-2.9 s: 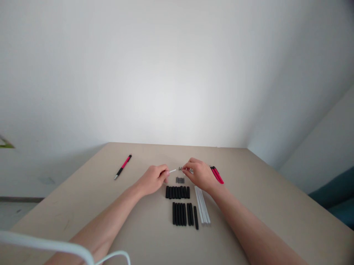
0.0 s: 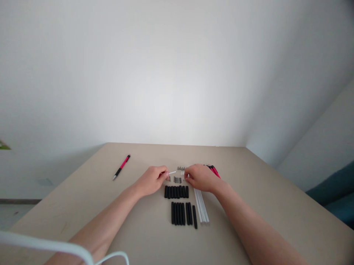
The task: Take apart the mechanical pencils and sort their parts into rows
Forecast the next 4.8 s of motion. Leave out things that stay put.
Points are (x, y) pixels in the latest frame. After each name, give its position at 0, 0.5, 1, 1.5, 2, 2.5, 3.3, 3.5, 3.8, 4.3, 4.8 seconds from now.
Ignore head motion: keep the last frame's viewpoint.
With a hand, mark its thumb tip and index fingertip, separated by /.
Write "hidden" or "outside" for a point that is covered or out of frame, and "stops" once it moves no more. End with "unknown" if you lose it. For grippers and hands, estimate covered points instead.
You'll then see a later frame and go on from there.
right hand: (189, 177)/(186, 179) (187, 178)/(185, 180) (185, 176)/(184, 178) (183, 171)/(181, 173) (183, 172)/(181, 173) (176, 173)/(173, 171) (184, 170)/(182, 170) (184, 168)/(183, 170) (185, 174)/(183, 177) (183, 179)/(181, 180) (183, 179)/(181, 180)

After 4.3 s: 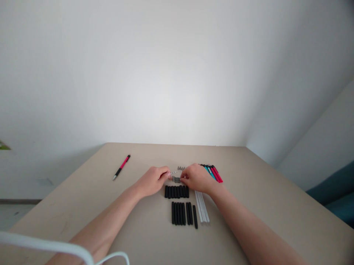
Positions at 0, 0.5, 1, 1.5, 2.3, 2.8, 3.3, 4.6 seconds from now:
small metal spring: (180, 180) (180, 179) (179, 173) (174, 173) hidden hidden hidden hidden
left hand: (170, 173)/(171, 181) (170, 173)/(171, 180) (170, 173)/(171, 181) (171, 174)/(172, 181) (171, 175)/(169, 182) (166, 176)/(158, 185) (169, 176)/(162, 185) (168, 177)/(161, 187)
right hand: (184, 179)/(182, 180) (183, 179)/(181, 180) (181, 175)/(178, 174) (176, 174)/(175, 177) (175, 174)/(176, 179) (191, 186)/(189, 185) (194, 186)/(190, 187) (198, 203)/(197, 201)

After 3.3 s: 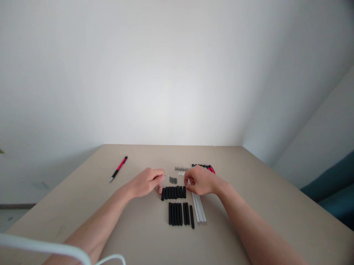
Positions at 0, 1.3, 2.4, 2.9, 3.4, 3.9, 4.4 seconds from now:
long black tube: (192, 216) (192, 216) (196, 211) (196, 211) (179, 178) stops
left hand: (166, 177)/(159, 186) (165, 177)/(158, 188) (165, 179)/(158, 188) (166, 179)/(159, 188) (166, 179)/(160, 188) (168, 179)/(165, 188) (168, 178)/(174, 171)
right hand: (191, 186)/(187, 187) (195, 203)/(194, 201) (195, 204)/(196, 205) (192, 206)/(195, 205) (179, 182)/(178, 183) (175, 180)/(173, 179) (173, 178)/(173, 175)

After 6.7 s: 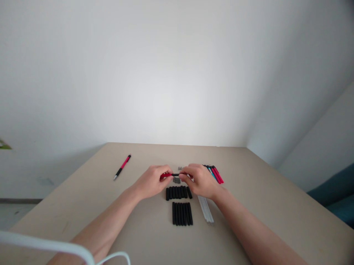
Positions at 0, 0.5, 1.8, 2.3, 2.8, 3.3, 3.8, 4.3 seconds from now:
short black grip sleeve: (189, 193) (189, 193) (189, 193) (189, 193) (189, 193) (189, 193) (189, 192) (186, 171)
right hand: (181, 176)/(182, 179) (180, 176)/(184, 182) (178, 177)/(187, 186) (178, 178)/(182, 183) (177, 173)/(189, 185) (184, 172)/(190, 184) (193, 203)/(188, 188) (191, 177)/(182, 169)

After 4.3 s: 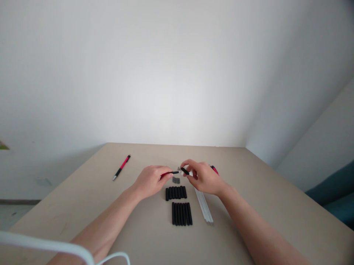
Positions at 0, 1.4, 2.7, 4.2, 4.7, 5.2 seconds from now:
short black grip sleeve: (185, 171) (184, 173) (173, 175) stops
left hand: (171, 174)/(172, 177) (172, 176)/(173, 179) (175, 179)/(174, 176) (170, 173)/(168, 180) stops
right hand: (190, 177)/(181, 169) (188, 177)/(179, 174) (181, 176)/(178, 176) (196, 166)/(193, 165) stops

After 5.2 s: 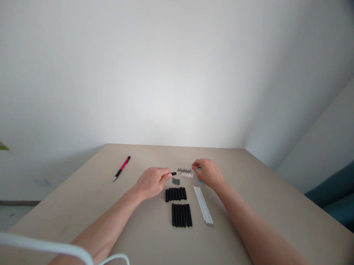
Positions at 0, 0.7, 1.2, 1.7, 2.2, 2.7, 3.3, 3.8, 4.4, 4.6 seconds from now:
silver cone tip: (192, 166) (180, 171) (177, 173) (177, 174) (178, 174) (177, 174) (178, 174) (178, 175) hidden hidden
right hand: (194, 167)/(192, 168) (185, 171)/(182, 173) (180, 174)/(177, 174) (180, 177)/(178, 176) (180, 176)/(178, 176) (181, 177)/(179, 175) (182, 178)/(179, 176) (180, 176)/(180, 178) (177, 175)/(183, 182) (178, 173)/(186, 181)

